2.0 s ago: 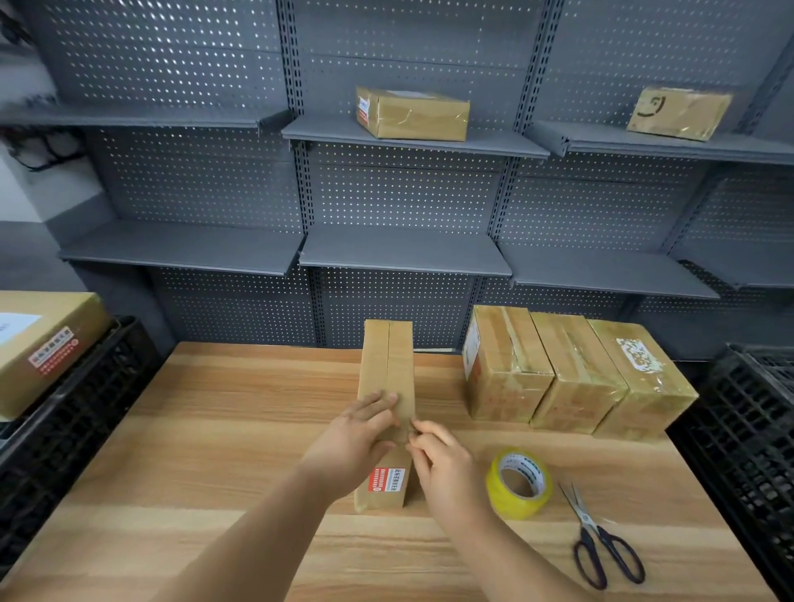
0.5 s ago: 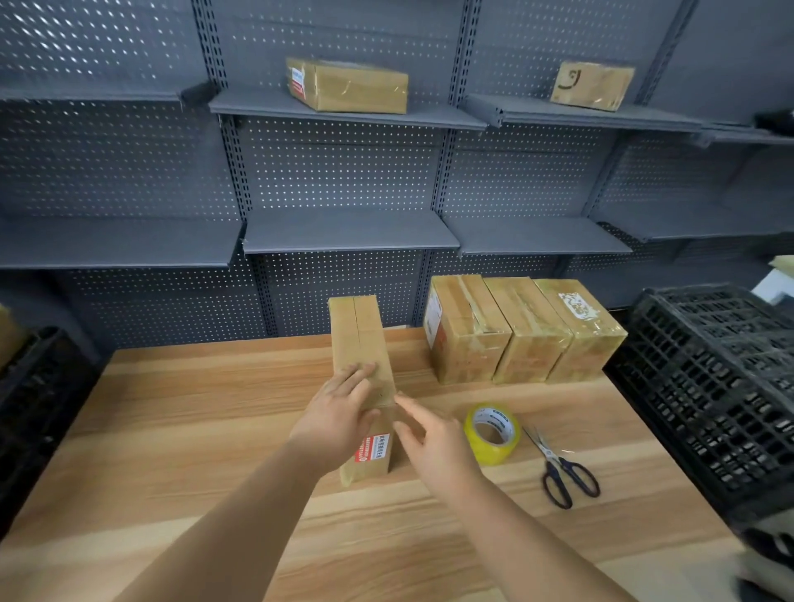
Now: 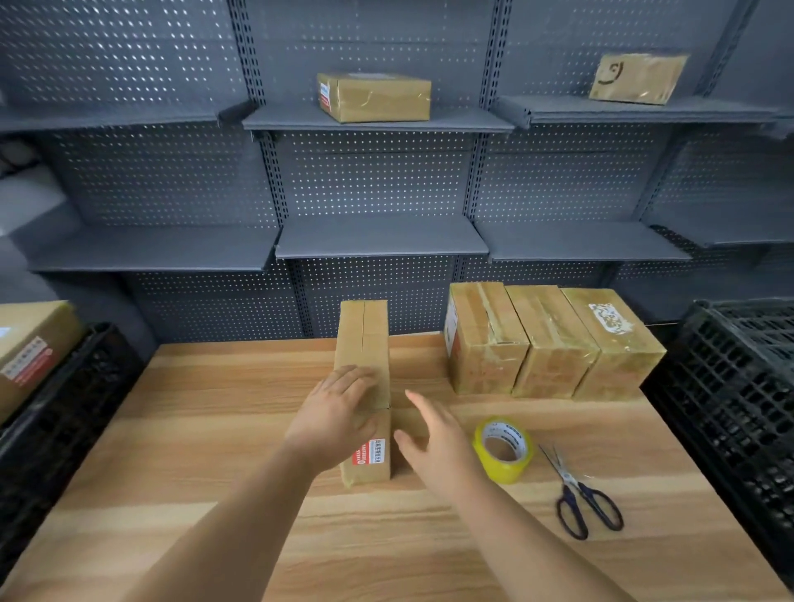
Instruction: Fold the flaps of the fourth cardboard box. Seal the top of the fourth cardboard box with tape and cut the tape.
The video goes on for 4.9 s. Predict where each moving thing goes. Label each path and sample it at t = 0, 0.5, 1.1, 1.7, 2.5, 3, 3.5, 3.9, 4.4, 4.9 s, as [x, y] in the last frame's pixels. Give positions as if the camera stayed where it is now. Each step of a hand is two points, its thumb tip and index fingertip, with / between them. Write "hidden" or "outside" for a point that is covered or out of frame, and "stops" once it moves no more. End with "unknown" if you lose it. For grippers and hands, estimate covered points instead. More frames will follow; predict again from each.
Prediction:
yellow roll of packing tape: [502, 448] [507, 437] [494, 447] [514, 459] [539, 432] [521, 438] [475, 480] [444, 530] [417, 510] [410, 506]
left hand: [377, 411]/[379, 367] [483, 439]/[482, 418] [533, 471]/[526, 435] [532, 475]/[529, 471] [560, 455]/[539, 445] [555, 454]/[531, 452] [503, 507]/[486, 514] [451, 524]/[439, 542] [423, 490]/[419, 491] [413, 483]/[402, 485]
right hand: [399, 427]/[408, 385] [482, 441]/[480, 421] [591, 505]/[590, 501] [543, 459]/[541, 432] [581, 373]/[574, 408] [549, 395]/[536, 389] [508, 452]/[499, 451] [483, 457]/[475, 460] [416, 388]/[417, 393] [406, 383]/[403, 392]

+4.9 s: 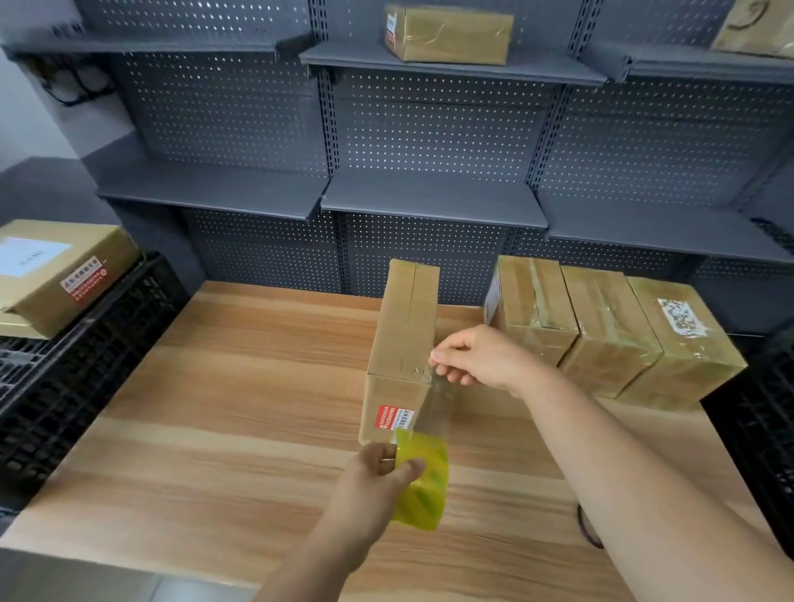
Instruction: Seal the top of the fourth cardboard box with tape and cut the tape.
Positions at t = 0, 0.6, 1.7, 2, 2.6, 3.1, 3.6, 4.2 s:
yellow roll of packing tape: [419, 479] [415, 473] [413, 468] [409, 460] [413, 465] [417, 463] [417, 467] [412, 469]
scissors with dark blue handles: [588, 524] [588, 524] [588, 524] [588, 524] [588, 524] [600, 496] [604, 489] [555, 462]
left hand: [425, 459]/[414, 459] [416, 453]/[413, 455] [419, 443]/[414, 450] [417, 438]/[410, 444] [416, 441]/[409, 417] stops
right hand: [433, 354]/[429, 364] [426, 350]/[424, 348] [419, 350]/[441, 338] [421, 336]/[425, 346] [410, 379]/[408, 347] [618, 504]/[613, 508] [587, 492]/[605, 513] [539, 482]/[558, 489]

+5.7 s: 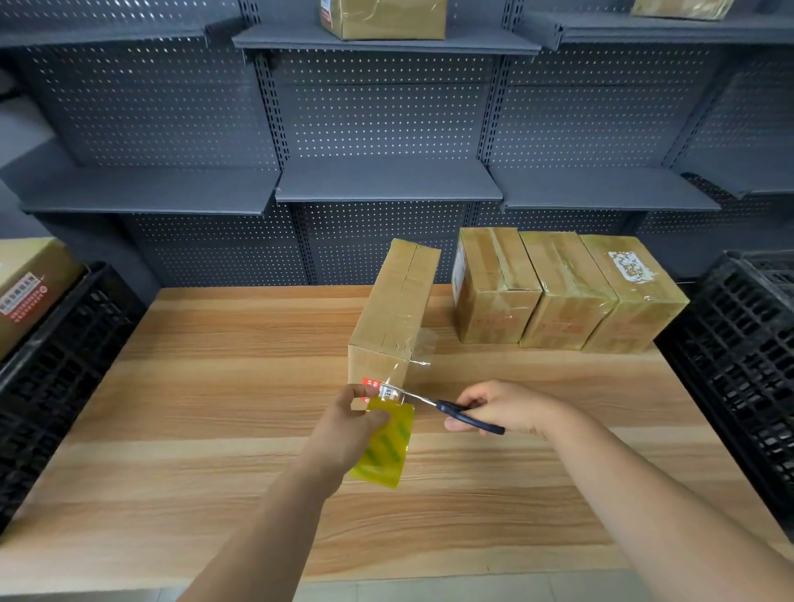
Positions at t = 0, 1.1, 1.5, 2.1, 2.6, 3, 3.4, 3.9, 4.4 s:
narrow cardboard box with red and white label: [393, 319] [393, 319] [393, 319] [393, 319] [393, 319] [393, 319] [393, 319] [393, 319] [335, 296]
yellow roll of packing tape: [385, 442] [370, 441] [367, 440] [371, 453] [382, 465] [333, 428] [342, 434] [346, 424] [350, 415]
scissors with dark blue handles: [444, 407] [435, 404] [439, 406] [449, 428] [468, 448] [537, 480] [548, 450] hidden hidden
left hand: [387, 413]/[382, 395] [365, 385]/[366, 395] [372, 379]/[368, 392] [386, 395]/[384, 402] [398, 408]/[400, 414] [351, 377]/[347, 385] [359, 387]/[355, 394] [356, 401]/[358, 386] [359, 386]/[353, 375]
right hand: [440, 424]/[448, 419] [429, 427]/[451, 418] [432, 423]/[453, 419] [443, 445]/[471, 447] [464, 469]/[483, 469] [524, 498]/[569, 514] [538, 456]/[557, 477] [473, 340]/[492, 340] [392, 293]/[398, 272]

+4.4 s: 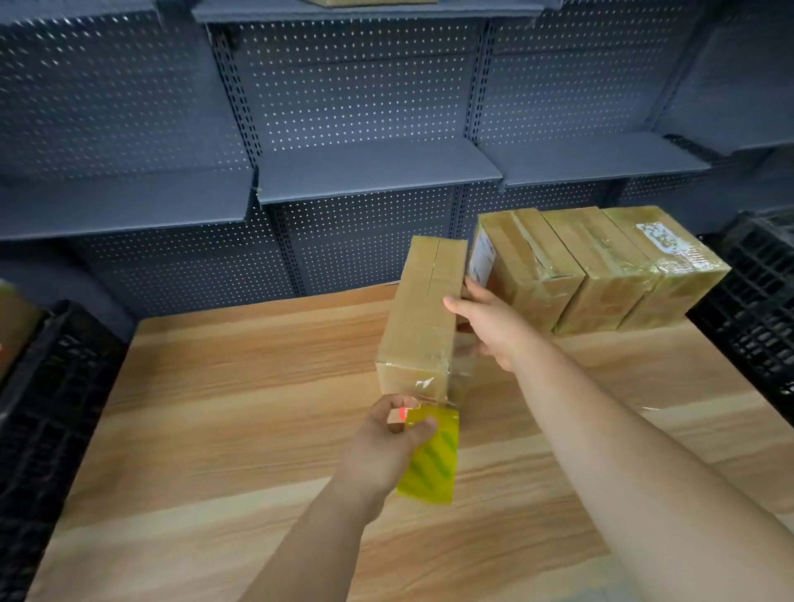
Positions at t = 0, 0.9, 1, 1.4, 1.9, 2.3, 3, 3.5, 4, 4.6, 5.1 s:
narrow cardboard box with red and white label: [422, 323] [456, 319] [457, 322] [500, 355] stops
yellow roll of packing tape: [431, 453] [445, 461] [444, 461] [454, 465] [456, 469] [458, 475] [455, 476] [453, 478] [452, 478] [450, 484] [431, 477]
scissors with dark blue handles: hidden hidden hidden [627, 447] [622, 446] [603, 443] [520, 435] [526, 432] [534, 437] [539, 442] [566, 472]
left hand: [434, 416]/[423, 404] [447, 428]/[435, 415] [447, 429]/[435, 414] [457, 426]/[447, 416] [452, 431]/[445, 424] [455, 439]/[448, 428] [441, 416]/[447, 430] [439, 414]/[443, 429] [447, 411]/[448, 427] [449, 416]/[451, 431] [430, 413]/[429, 429]
right hand: [446, 301]/[450, 276] [449, 287]/[462, 275] [451, 282]/[462, 279] [645, 460]/[638, 466] [614, 459]/[625, 467] [598, 482]/[600, 462] [519, 453]/[523, 444] [534, 460]/[540, 448] [536, 472]/[541, 447] [539, 469]/[544, 452] [564, 501]/[577, 486]

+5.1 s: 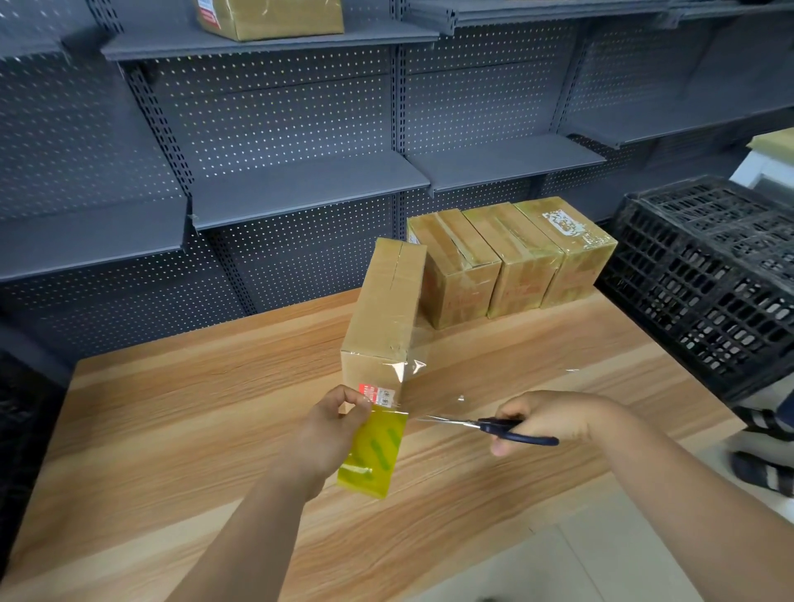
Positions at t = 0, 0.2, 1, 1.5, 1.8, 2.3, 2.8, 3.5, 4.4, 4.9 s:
narrow cardboard box with red and white label: [383, 324] [383, 324] [383, 324] [383, 324] [383, 324] [383, 324] [383, 324] [404, 318] [393, 321] [395, 324]
yellow roll of packing tape: [373, 452] [373, 452] [373, 457] [364, 463] [354, 463] [355, 446] [358, 437] [355, 446] [369, 454] [401, 468]
scissors with dark blue handles: [486, 426] [487, 425] [422, 410] [420, 406] [431, 401] [421, 400] [428, 397] [424, 395] [574, 398] [583, 399]
left hand: [368, 396]/[368, 409] [368, 397]/[369, 410] [366, 399]/[368, 411] [357, 404]/[356, 418] [352, 405]/[351, 417] [355, 394]/[357, 407] [362, 384]/[364, 396] [367, 335]/[363, 388] [356, 347]/[369, 408] [415, 403]/[407, 426]
right hand: [486, 449]/[495, 435] [482, 450]/[493, 445] [417, 426]/[431, 427] [419, 433]/[440, 423] [429, 433]/[462, 417] [418, 437]/[439, 408] [427, 433]/[448, 402] [427, 436]/[453, 408] [568, 411]/[577, 421] [403, 430]/[406, 426]

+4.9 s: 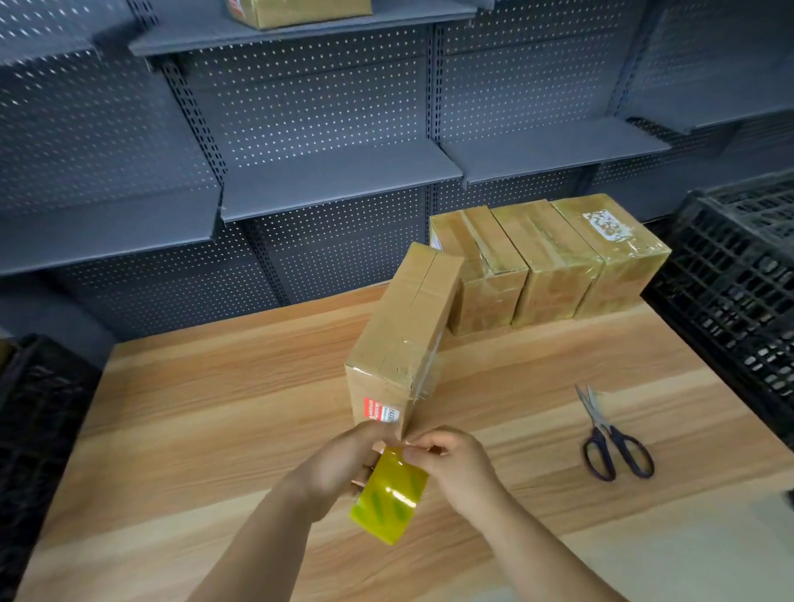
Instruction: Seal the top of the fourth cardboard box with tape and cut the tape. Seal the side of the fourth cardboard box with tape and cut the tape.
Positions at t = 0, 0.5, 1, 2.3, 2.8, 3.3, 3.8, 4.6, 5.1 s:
narrow cardboard box with red and white label: [402, 336] [402, 336] [402, 336] [371, 332] [365, 335] stops
yellow roll of packing tape: [391, 495] [508, 450] [526, 400] [544, 401] stops
scissors with dark blue handles: [605, 433] [605, 433] [621, 427] [659, 411] stops
left hand: [406, 431]/[401, 451] [503, 451]/[516, 426] [541, 434]/[566, 402] [389, 364]/[367, 314] [396, 384]/[360, 361] [394, 391]/[363, 349] [390, 365]/[371, 316] stops
right hand: [398, 453]/[400, 450] [524, 449]/[514, 427] [618, 466]/[612, 451] [400, 378]/[407, 364] [417, 396]/[410, 380] [401, 336]/[394, 311] [403, 387]/[396, 364] [404, 359]/[401, 357] [405, 359]/[402, 362]

